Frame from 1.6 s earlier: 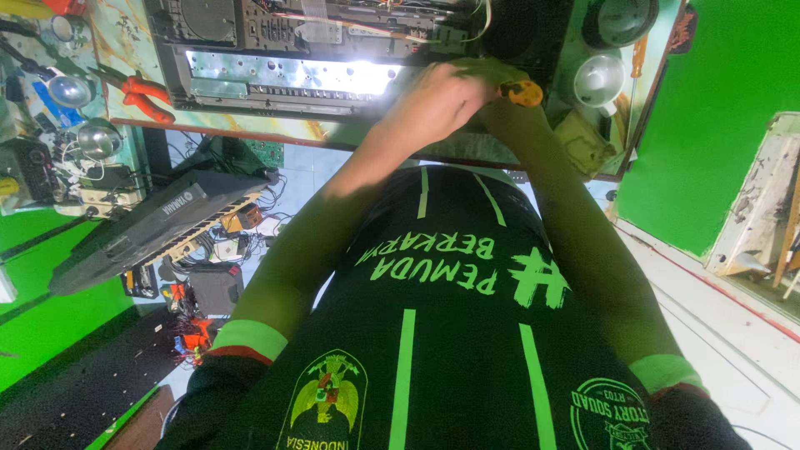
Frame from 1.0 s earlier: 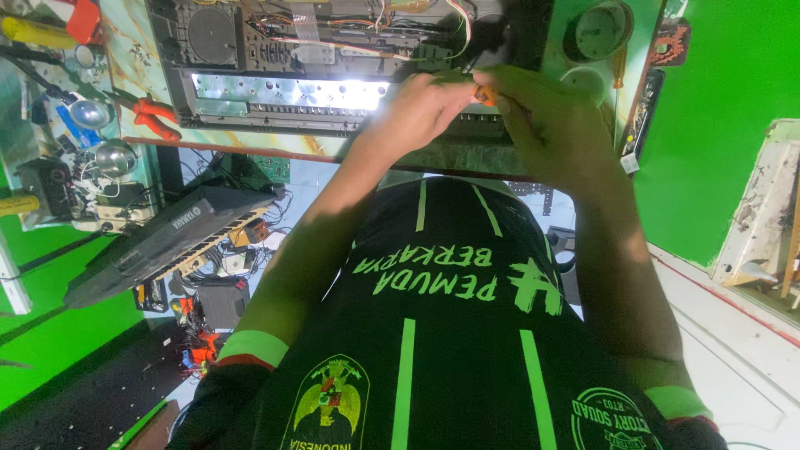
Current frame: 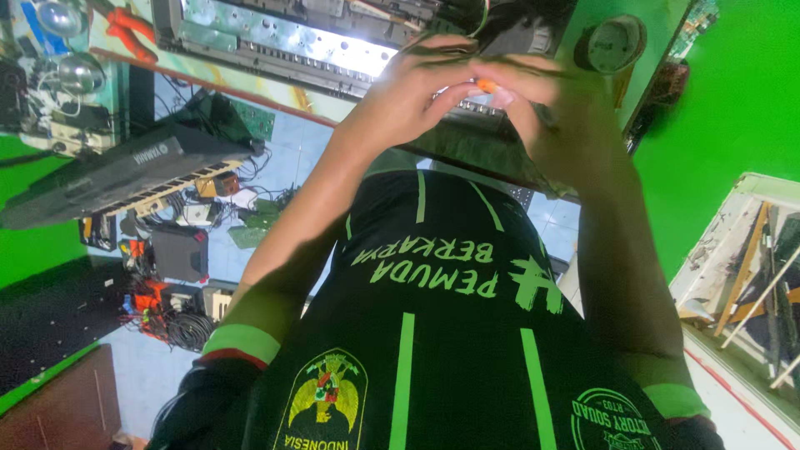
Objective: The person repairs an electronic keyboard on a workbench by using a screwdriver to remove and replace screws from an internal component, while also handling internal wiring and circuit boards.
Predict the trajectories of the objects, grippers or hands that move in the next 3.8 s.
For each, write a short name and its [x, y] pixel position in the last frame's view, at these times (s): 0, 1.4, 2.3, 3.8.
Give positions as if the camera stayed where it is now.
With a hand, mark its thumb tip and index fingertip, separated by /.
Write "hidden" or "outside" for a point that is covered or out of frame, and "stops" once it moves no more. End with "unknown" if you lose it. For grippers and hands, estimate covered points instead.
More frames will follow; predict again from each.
orange and black screwdriver: [485, 85] [491, 72] [485, 69] [519, 52]
left hand: [468, 93]/[480, 72] [471, 101]/[483, 53] [465, 93]/[475, 48] [505, 72]/[514, 44]
right hand: [493, 90]/[482, 59] [473, 89]/[512, 77] [477, 81]/[482, 64] [532, 63]/[529, 24]

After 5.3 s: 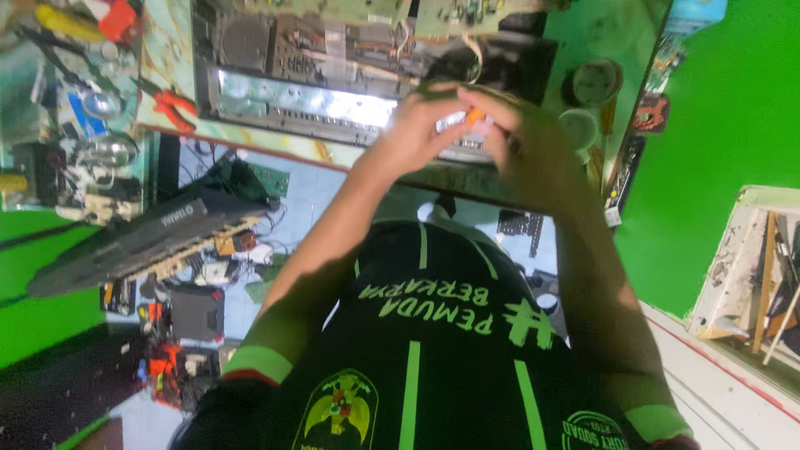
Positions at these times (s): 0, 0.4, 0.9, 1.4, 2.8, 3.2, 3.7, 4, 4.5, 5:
orange and black screwdriver: [474, 116] [465, 119] [472, 113] [476, 110] [476, 106] [477, 106] [462, 100] [468, 100] [476, 94] [493, 101]
left hand: [473, 130]/[478, 110] [472, 131]/[474, 107] [473, 126]/[471, 114] [468, 121]/[465, 104] [475, 121]/[475, 95] [468, 118]/[474, 95] [464, 113]/[465, 92] [465, 112]/[467, 96] [471, 107]/[472, 97] [473, 117]/[482, 90]
right hand: [476, 127]/[465, 97] [468, 125]/[467, 104] [464, 124]/[467, 94] [459, 114]/[466, 89] [476, 114]/[473, 95] [465, 115]/[472, 91] [473, 107]/[461, 99] [460, 108]/[460, 94] [476, 98]/[477, 96] [520, 110]/[518, 103]

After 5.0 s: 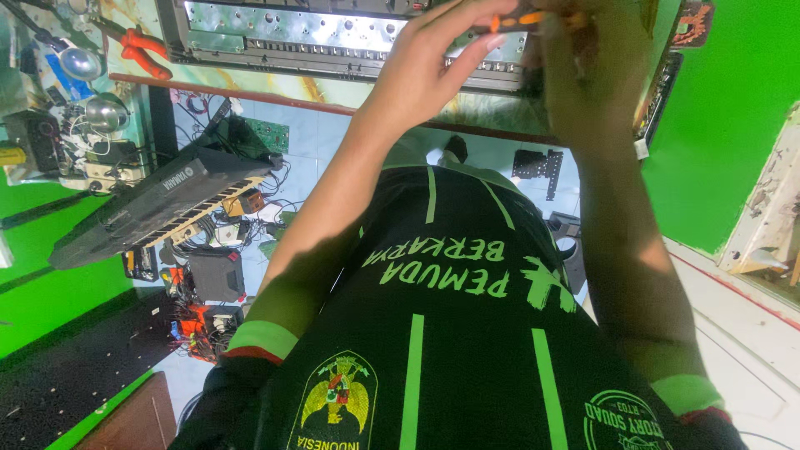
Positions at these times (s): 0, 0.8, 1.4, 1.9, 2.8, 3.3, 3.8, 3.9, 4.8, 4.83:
orange and black screwdriver: [519, 21] [488, 94] [436, 48] [416, 54] [433, 46] [416, 28] [402, 20] [405, 19] [428, 25] [427, 25]
left hand: [493, 45]/[505, 8] [430, 119]/[435, 118] [399, 93]/[391, 77] [407, 92]/[400, 103] [416, 96]/[424, 93] [407, 86]/[415, 80] [392, 74]/[398, 74] [393, 74]/[401, 79] [408, 71]/[423, 67] [407, 70]/[422, 66]
right hand: [553, 30]/[550, 20] [511, 75]/[506, 74] [471, 106]/[474, 84] [454, 103]/[459, 99] [450, 93]/[457, 85] [420, 78]/[427, 69] [405, 76]/[408, 64] [403, 74]/[411, 62] [426, 66]/[428, 61] [425, 68]/[427, 63]

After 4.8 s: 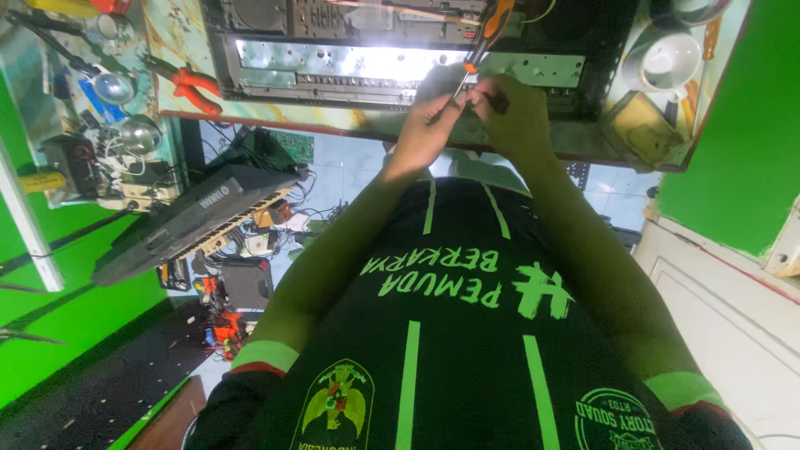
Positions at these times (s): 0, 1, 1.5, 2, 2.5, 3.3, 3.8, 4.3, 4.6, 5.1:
orange and black screwdriver: [476, 58] [488, 86] [499, 78] [577, 51] [596, 100] [595, 165] [607, 157] [612, 156] [611, 155] [591, 175]
left hand: [457, 100]/[470, 94] [448, 107]/[452, 103] [445, 99]/[446, 97] [450, 77]/[448, 78] [453, 74]/[456, 78] [431, 77]/[441, 70] stops
right hand: [474, 96]/[475, 91] [449, 119]/[456, 103] [451, 109]/[453, 107] [475, 92]/[480, 87] [465, 108]/[464, 96] [479, 98]/[487, 92] [483, 99]/[490, 89] [484, 97]/[491, 87] [484, 96]/[490, 88] [478, 100]/[484, 90]

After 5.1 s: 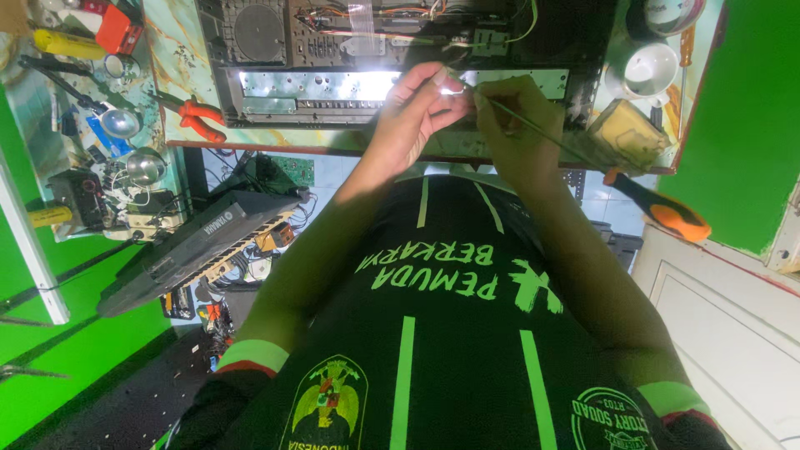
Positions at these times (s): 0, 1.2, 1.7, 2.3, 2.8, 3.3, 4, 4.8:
orange and black screwdriver: [598, 169] [570, 155] [536, 152] [531, 156] [529, 152] [525, 145] [529, 88] [540, 97]
small metal screw: [459, 81] [483, 88] [476, 83] hidden hidden hidden hidden hidden
left hand: [436, 81]/[447, 72] [446, 104]/[450, 82] [450, 111]/[457, 88] [449, 117]/[456, 88] [453, 120]/[462, 91] stops

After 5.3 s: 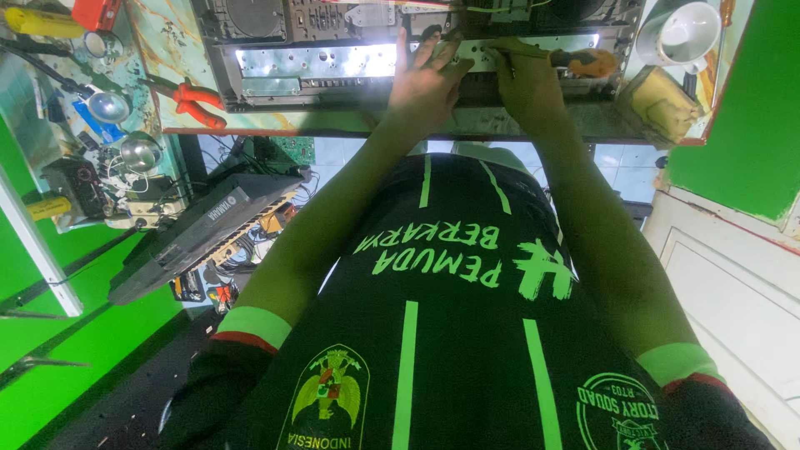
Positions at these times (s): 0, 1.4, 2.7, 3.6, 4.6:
orange and black screwdriver: [559, 59] [525, 53] [530, 35] hidden [519, 40]
left hand: [456, 89]/[468, 64] [525, 71]/[538, 28] [513, 75]/[531, 12] [481, 70]/[491, 27] [496, 76]/[509, 14]
right hand: [496, 56]/[491, 49] [482, 50]/[478, 33] [529, 48]/[553, 38] [521, 54]/[514, 26] [507, 48]/[525, 22]

